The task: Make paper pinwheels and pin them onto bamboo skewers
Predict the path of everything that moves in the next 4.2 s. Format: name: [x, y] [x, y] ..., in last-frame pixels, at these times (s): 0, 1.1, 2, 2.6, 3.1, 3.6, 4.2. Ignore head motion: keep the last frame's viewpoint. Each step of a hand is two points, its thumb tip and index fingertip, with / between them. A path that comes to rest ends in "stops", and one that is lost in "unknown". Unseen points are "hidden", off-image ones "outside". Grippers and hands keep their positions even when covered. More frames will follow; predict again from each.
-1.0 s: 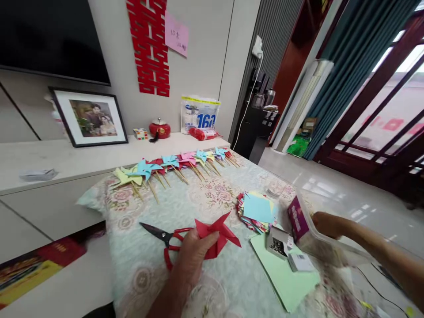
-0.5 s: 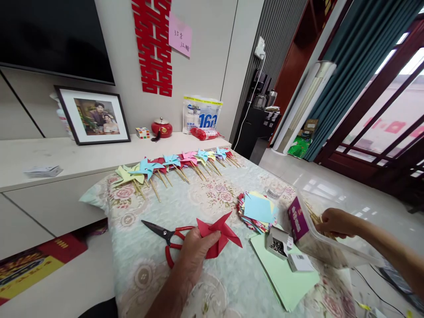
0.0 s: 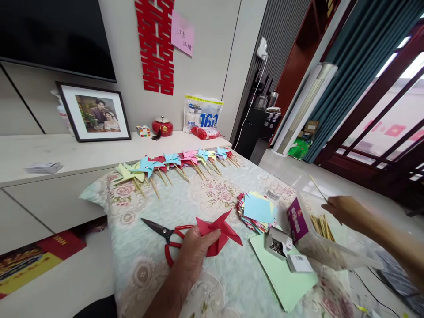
red paper pinwheel: [219, 232] [218, 228] [217, 275] [228, 274] [237, 254] [248, 246] [247, 244]
bamboo skewer: hidden [208, 213] [213, 229] [204, 240] [221, 219] [233, 229] [234, 231]
left hand: [224, 229]/[220, 228] [222, 231]/[222, 228] [204, 218]/[216, 223] [208, 209]/[210, 203] [222, 221]/[224, 221] [232, 231]/[235, 232] [233, 234]/[236, 236]

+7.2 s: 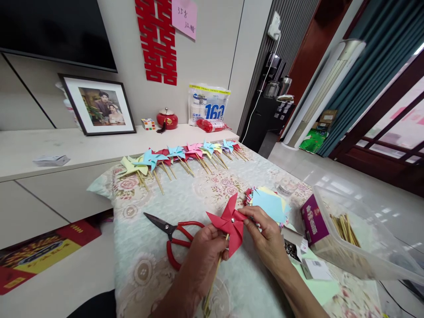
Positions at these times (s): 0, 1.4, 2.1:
bamboo skewer: [216, 275] [214, 270] [229, 236]
left hand: [231, 246]/[230, 236] [231, 234]/[229, 229] [242, 238]/[242, 222]
right hand: [245, 218]/[236, 213] [252, 220]/[246, 205] [238, 229]/[245, 202]

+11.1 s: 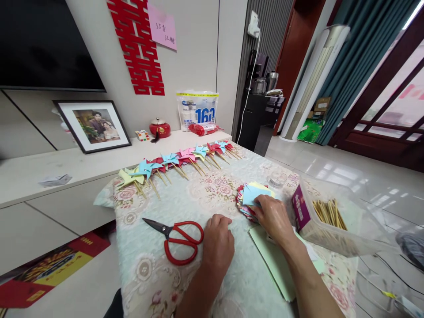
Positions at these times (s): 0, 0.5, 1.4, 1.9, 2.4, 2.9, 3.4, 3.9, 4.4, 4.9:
light blue paper square: [254, 195] [229, 219] [221, 254] [226, 253] [227, 252] [225, 254] [222, 259] [224, 260] [226, 259] [225, 256]
left hand: [222, 231]/[231, 223] [201, 248]/[210, 237] [210, 267]/[218, 265] [216, 255]/[216, 240] [218, 258]/[223, 261] [223, 282]/[228, 261] [231, 292]/[230, 265] [221, 286]/[216, 259] [219, 292]/[227, 273] [225, 289]/[232, 267]
right hand: [255, 206]/[255, 207] [239, 230]/[235, 233] [234, 263]/[227, 239] [238, 257]/[233, 229] [239, 257]/[233, 230] [240, 255]/[233, 242] [241, 289]/[224, 269] [245, 291]/[231, 274] [251, 278]/[242, 266] [253, 274]/[244, 264]

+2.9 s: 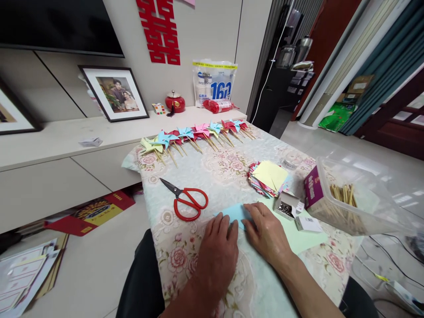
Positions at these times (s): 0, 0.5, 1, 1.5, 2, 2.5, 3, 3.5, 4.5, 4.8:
light blue paper square: [235, 215] [233, 216] [234, 218] [236, 218] [235, 215] [253, 231] [246, 224] [238, 224] [230, 233] [230, 230]
left hand: [232, 236]/[236, 221] [238, 243]/[238, 224] [229, 238]/[226, 219] [228, 241]/[235, 229] [233, 240]/[240, 226] [234, 254]/[244, 234] [231, 240]/[231, 223] [233, 233]/[235, 234] [222, 245]/[224, 247] [226, 254]/[234, 243]
right hand: [248, 218]/[242, 207] [247, 240]/[235, 223] [251, 243]/[240, 229] [257, 234]/[250, 224] [259, 232]/[252, 223] [272, 235]/[267, 207] [251, 224]/[250, 211] [249, 235]/[243, 232] [239, 234]/[230, 220] [237, 234]/[228, 220]

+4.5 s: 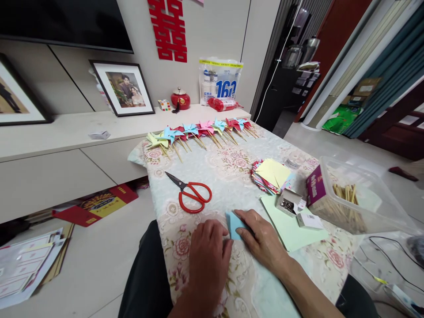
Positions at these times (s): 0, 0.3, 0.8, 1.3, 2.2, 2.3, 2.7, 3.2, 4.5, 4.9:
light blue paper square: [234, 224] [233, 222] [233, 222] [234, 224] [234, 224] [235, 224] [235, 222] [237, 225] [211, 237] [213, 183]
red-handled scissors: [183, 185] [183, 185] [183, 185] [183, 185] [183, 185] [183, 185] [183, 185] [183, 185] [183, 185] [192, 187]
left hand: [225, 236]/[227, 238] [229, 245]/[237, 235] [230, 248]/[236, 237] [239, 260]/[238, 237] [226, 260]/[235, 236] [224, 259]/[234, 236] [217, 251]/[229, 235] [233, 241]/[221, 225] [213, 235]/[217, 221] [214, 183]/[209, 183]
right hand: [241, 227]/[234, 213] [240, 226]/[231, 214] [240, 228]/[234, 215] [244, 256]/[236, 238] [244, 245]/[242, 245] [245, 244]/[244, 247] [250, 237]/[248, 243] [257, 231]/[252, 236] [213, 201]/[207, 197] [216, 200]/[212, 204]

